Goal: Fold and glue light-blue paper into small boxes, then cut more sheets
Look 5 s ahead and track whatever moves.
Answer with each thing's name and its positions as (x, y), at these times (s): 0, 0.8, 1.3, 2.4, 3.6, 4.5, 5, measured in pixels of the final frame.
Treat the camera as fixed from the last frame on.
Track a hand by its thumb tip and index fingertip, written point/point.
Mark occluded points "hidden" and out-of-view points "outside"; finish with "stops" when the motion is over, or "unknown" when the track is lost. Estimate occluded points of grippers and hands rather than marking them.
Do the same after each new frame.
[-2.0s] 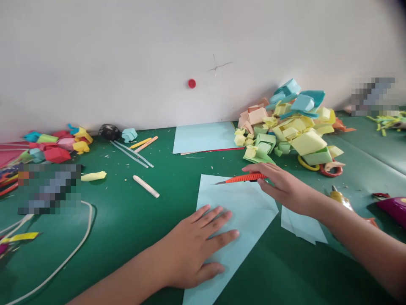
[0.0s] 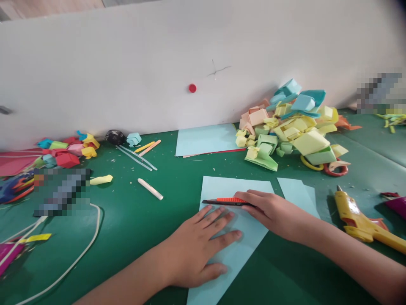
orange utility knife: (231, 202) (230, 200) (232, 201) (234, 203) (240, 202) (243, 203) (245, 204)
left hand: (228, 273)/(243, 235) (226, 270)/(243, 236) (223, 269)/(242, 234) (202, 213)/(205, 210) (199, 213)/(204, 214) (199, 213)/(204, 214) (199, 214)/(210, 209)
right hand: (244, 206)/(233, 201) (242, 205)/(230, 199) (245, 205)/(232, 199) (247, 208)/(235, 200) (254, 207)/(240, 200) (260, 208)/(245, 200) (261, 208)/(247, 200)

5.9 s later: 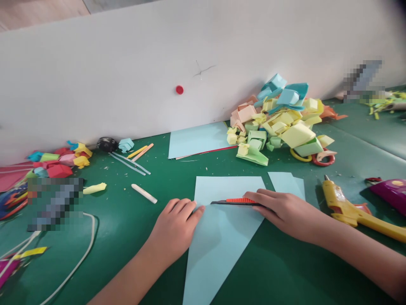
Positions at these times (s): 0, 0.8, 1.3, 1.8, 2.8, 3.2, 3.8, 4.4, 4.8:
orange utility knife: (240, 202) (246, 202) (248, 202) (251, 202) (256, 201) (256, 202) (258, 202) (264, 201) (268, 200)
left hand: (191, 215)/(203, 209) (192, 215)/(203, 209) (193, 214)/(203, 209) (192, 214)/(203, 208) (230, 215)/(222, 187) stops
right hand: (257, 206)/(243, 198) (262, 207)/(247, 199) (265, 207)/(250, 199) (268, 208)/(254, 200) (273, 205)/(255, 197) (274, 208)/(257, 197) (277, 209)/(260, 199) (282, 206)/(265, 198) (286, 206)/(268, 197)

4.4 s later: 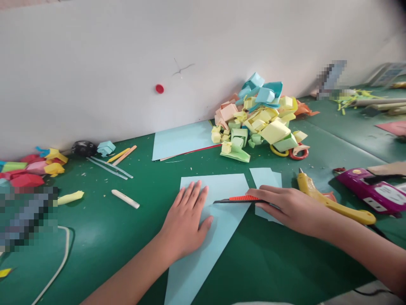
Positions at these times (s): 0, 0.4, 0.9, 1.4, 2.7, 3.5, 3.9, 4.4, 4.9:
orange utility knife: (244, 199) (248, 198) (251, 197) hidden (261, 196) (263, 196) (266, 195) (270, 195) hidden
folded light-blue paper sheet: (205, 225) (205, 224) (205, 224) (205, 224) (207, 216) stops
left hand: (212, 216)/(208, 188) (211, 216)/(207, 189) (211, 216)/(208, 189) (211, 215)/(208, 188) (213, 217)/(218, 193) (240, 249)/(254, 217) stops

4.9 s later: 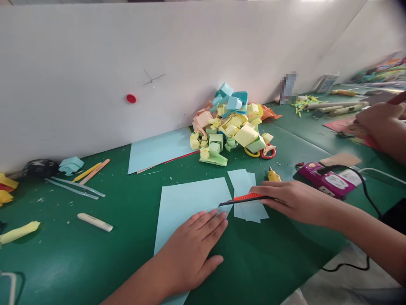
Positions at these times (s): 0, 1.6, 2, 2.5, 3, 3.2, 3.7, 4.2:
orange utility knife: hidden (262, 193) (264, 192) (267, 192) (270, 192) (273, 189) (235, 186) (214, 196)
folded light-blue paper sheet: (188, 227) (188, 223) (189, 223) (188, 223) (188, 223) (185, 225) (177, 236) (178, 245)
white stick: (95, 222) (95, 222) (95, 222) (95, 222) (95, 222) (95, 222) (95, 222) (89, 229)

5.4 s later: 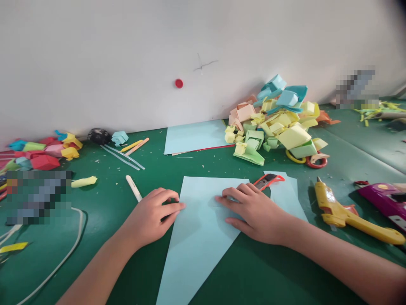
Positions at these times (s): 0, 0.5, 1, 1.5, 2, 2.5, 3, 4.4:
left hand: (175, 207)/(185, 209) (167, 196)/(176, 189) (183, 207)/(186, 193) (181, 207)/(185, 191) (179, 205)/(184, 196) (215, 268)/(227, 239) (209, 257)/(224, 243) (200, 238)/(200, 200)
right hand: (228, 219)/(217, 200) (229, 216)/(216, 199) (230, 205)/(219, 194) (243, 175)/(238, 173) (248, 170)/(246, 172) (234, 220)/(218, 203) (231, 225)/(214, 203) (226, 233)/(211, 203)

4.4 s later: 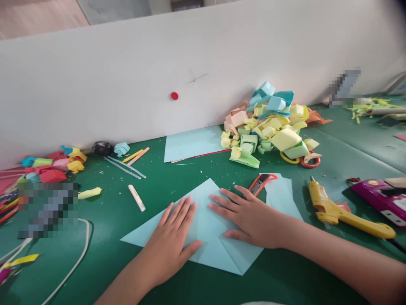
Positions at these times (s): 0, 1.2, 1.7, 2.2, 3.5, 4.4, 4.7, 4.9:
right hand: (224, 236)/(209, 207) (226, 236)/(210, 207) (226, 237)/(212, 206) (227, 236)/(211, 207) (229, 235)/(214, 206) (231, 238)/(215, 210) (211, 211)/(200, 193) (204, 212)/(196, 194)

